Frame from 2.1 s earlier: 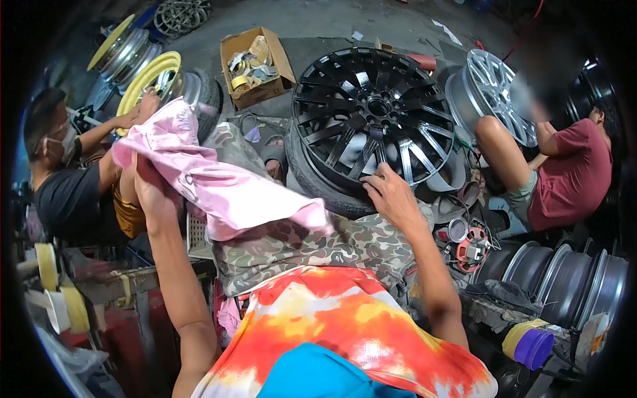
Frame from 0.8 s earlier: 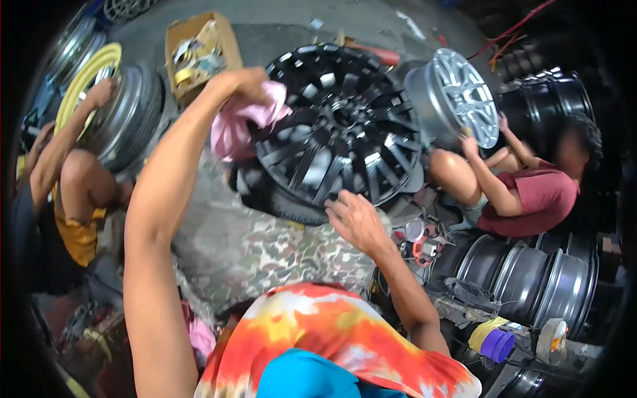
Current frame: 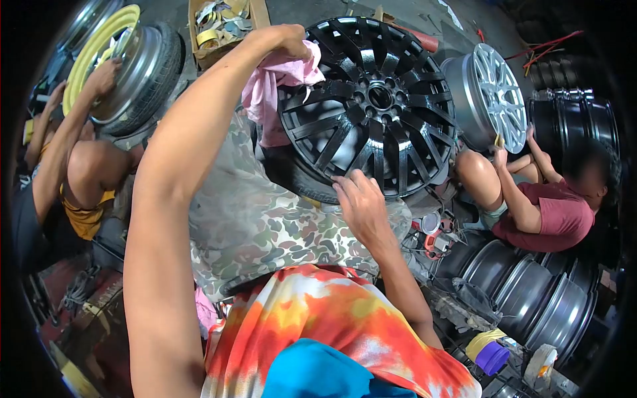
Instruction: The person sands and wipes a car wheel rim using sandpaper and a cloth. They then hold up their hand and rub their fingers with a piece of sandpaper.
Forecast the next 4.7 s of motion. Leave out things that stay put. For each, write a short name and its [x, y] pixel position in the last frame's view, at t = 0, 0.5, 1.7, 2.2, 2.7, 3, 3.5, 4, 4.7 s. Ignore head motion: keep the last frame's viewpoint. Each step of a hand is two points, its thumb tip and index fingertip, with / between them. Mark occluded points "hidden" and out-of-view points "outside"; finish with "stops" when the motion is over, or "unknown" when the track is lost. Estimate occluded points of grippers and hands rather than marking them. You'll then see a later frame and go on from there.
small piece of sandpaper: hidden hidden [349, 194] [340, 182] [342, 178] hidden hidden hidden [342, 181]
left hand: [307, 57]/[295, 46] [302, 59]/[289, 51] [307, 60]/[294, 52] [311, 62]/[295, 53] [313, 61]/[300, 50] [307, 61]/[297, 54] [309, 63]/[297, 52] [294, 53]/[284, 51] [299, 55]/[284, 54]
right hand: [338, 189]/[338, 178] [338, 186]/[336, 176] [338, 187]/[338, 180] [331, 177]/[332, 172] [339, 175]/[341, 170] [351, 176]/[349, 172] [476, 28]/[475, 14] [543, 86]/[543, 77] [336, 176]/[334, 169]

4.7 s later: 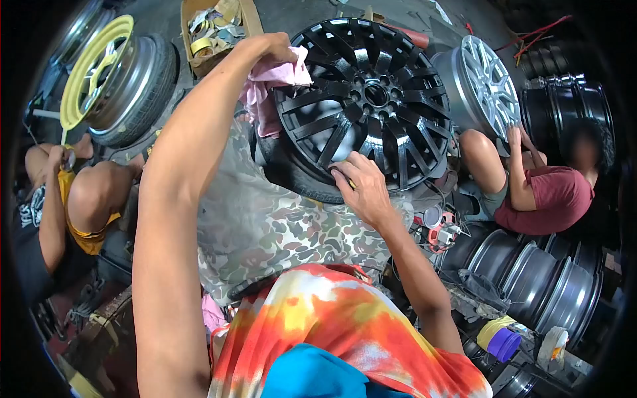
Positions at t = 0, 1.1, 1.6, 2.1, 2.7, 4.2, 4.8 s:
pink cloth: [271, 82] [272, 82] [272, 81] [272, 81] [308, 105] [308, 183] [291, 168]
small piece of sandpaper: [345, 178] [343, 178] [347, 178] [350, 186] [382, 185] [358, 182] [361, 183]
left hand: [295, 58]/[280, 58] [297, 57]/[283, 56] [293, 58]/[281, 57] [295, 57]/[283, 54] [339, 90]/[339, 78] [337, 166]/[344, 159] [309, 173]/[334, 165]
right hand: [339, 173]/[337, 166] [349, 179]/[348, 174] [346, 182]/[346, 176] [343, 183]/[346, 177] [377, 181]/[380, 173] [351, 193]/[350, 176] [353, 192]/[350, 173]

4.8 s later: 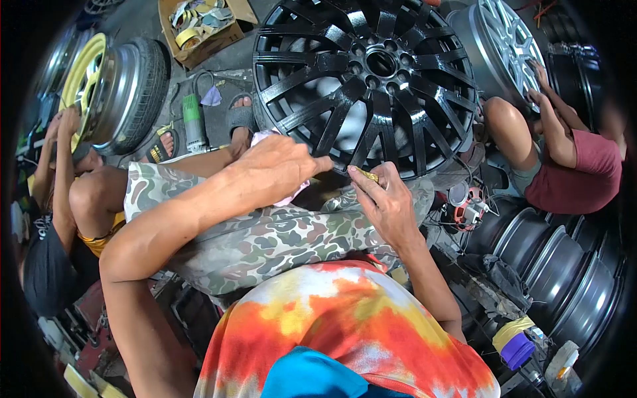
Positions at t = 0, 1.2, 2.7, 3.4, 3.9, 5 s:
pink cloth: [279, 169] [261, 129] [259, 124] [269, 120] [266, 121] [264, 117]
small piece of sandpaper: [366, 176] hidden [335, 155] [356, 182] [346, 172] [352, 177]
left hand: [301, 172]/[331, 157] [293, 74]/[288, 70] [290, 74]/[284, 75] [303, 71]/[298, 70] stops
right hand: [358, 187]/[351, 166] [345, 179]/[342, 169] [351, 171]/[355, 170] [349, 180]/[348, 170] [342, 172]/[341, 165] [340, 174]/[336, 171]

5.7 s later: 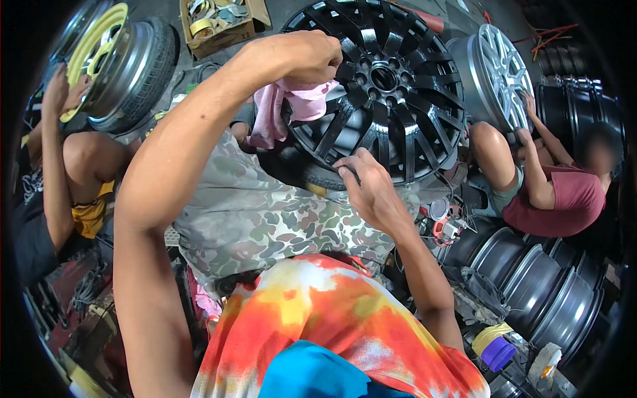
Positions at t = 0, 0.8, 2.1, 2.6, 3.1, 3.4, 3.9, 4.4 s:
pink cloth: [289, 104] [289, 121] [289, 115] [300, 79] [316, 68] stops
small piece of sandpaper: [349, 172] hidden [389, 189] [391, 187] [400, 181] [418, 161] [364, 139] [336, 161]
left hand: [331, 70]/[323, 69] [339, 106]/[324, 88] [323, 154]/[328, 134] [375, 36]/[380, 20] [391, 179]/[383, 170] [430, 170]/[422, 160] [354, 151]/[359, 137] [326, 164]/[341, 160]
right hand: [345, 171]/[341, 164] [338, 163]/[336, 156] [385, 196]/[382, 177] [381, 184]/[386, 178] [386, 179]/[389, 173] [426, 165]/[416, 151] [427, 149]/[420, 150] [418, 142]/[412, 149]

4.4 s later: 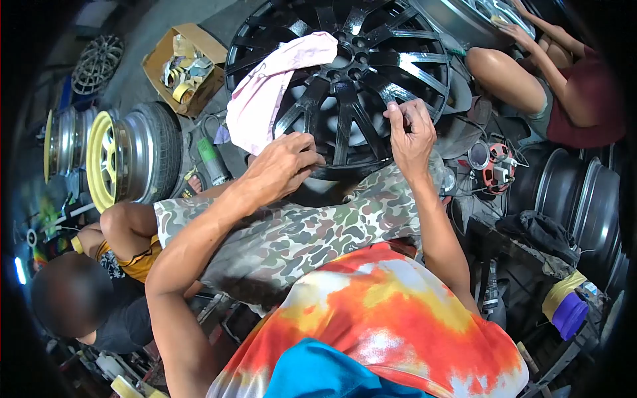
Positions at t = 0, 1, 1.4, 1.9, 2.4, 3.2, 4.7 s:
small piece of sandpaper: [316, 163] [318, 162] [322, 162] [314, 166] [324, 195] [340, 241] [391, 190]
left hand: [307, 170]/[319, 160] [309, 168]/[321, 158] [311, 168]/[322, 159] [309, 173]/[320, 161] [318, 209]/[315, 199] [351, 243]/[347, 232] [323, 164]/[333, 177]
right hand: [390, 103]/[392, 112] [390, 104]/[395, 115] [391, 105]/[396, 111] [391, 106]/[397, 113] [390, 107]/[397, 112] [392, 159]/[398, 158] [392, 178]/[390, 175]

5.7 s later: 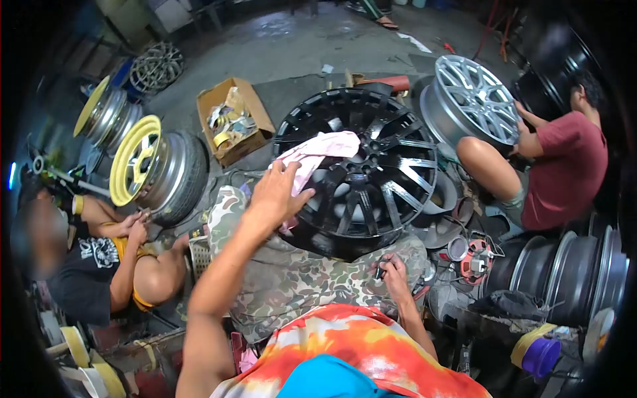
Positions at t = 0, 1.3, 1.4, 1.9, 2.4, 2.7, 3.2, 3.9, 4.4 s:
pink cloth: [311, 159] [308, 172] [308, 172] [310, 173] [312, 173] [317, 170] [306, 166] [301, 177] [296, 178]
small piece of sandpaper: [380, 270] [379, 265] [380, 265] [379, 264] [380, 265] [381, 267] [400, 273] [347, 235] [338, 233]
left hand: [310, 190]/[296, 164] [315, 164]/[307, 163] [316, 166]/[309, 163] [316, 170]/[311, 165] [320, 177]/[313, 169] [325, 180]/[316, 170] [345, 177]/[338, 170] [303, 180]/[292, 175] [296, 179]/[286, 174]
right hand: [381, 259]/[381, 257] [371, 264]/[377, 259] [371, 264]/[377, 259] [371, 264]/[377, 259] [372, 263]/[375, 258] [373, 263]/[375, 258] [390, 270]/[395, 264] [339, 235]/[338, 226] [332, 231]/[331, 226]

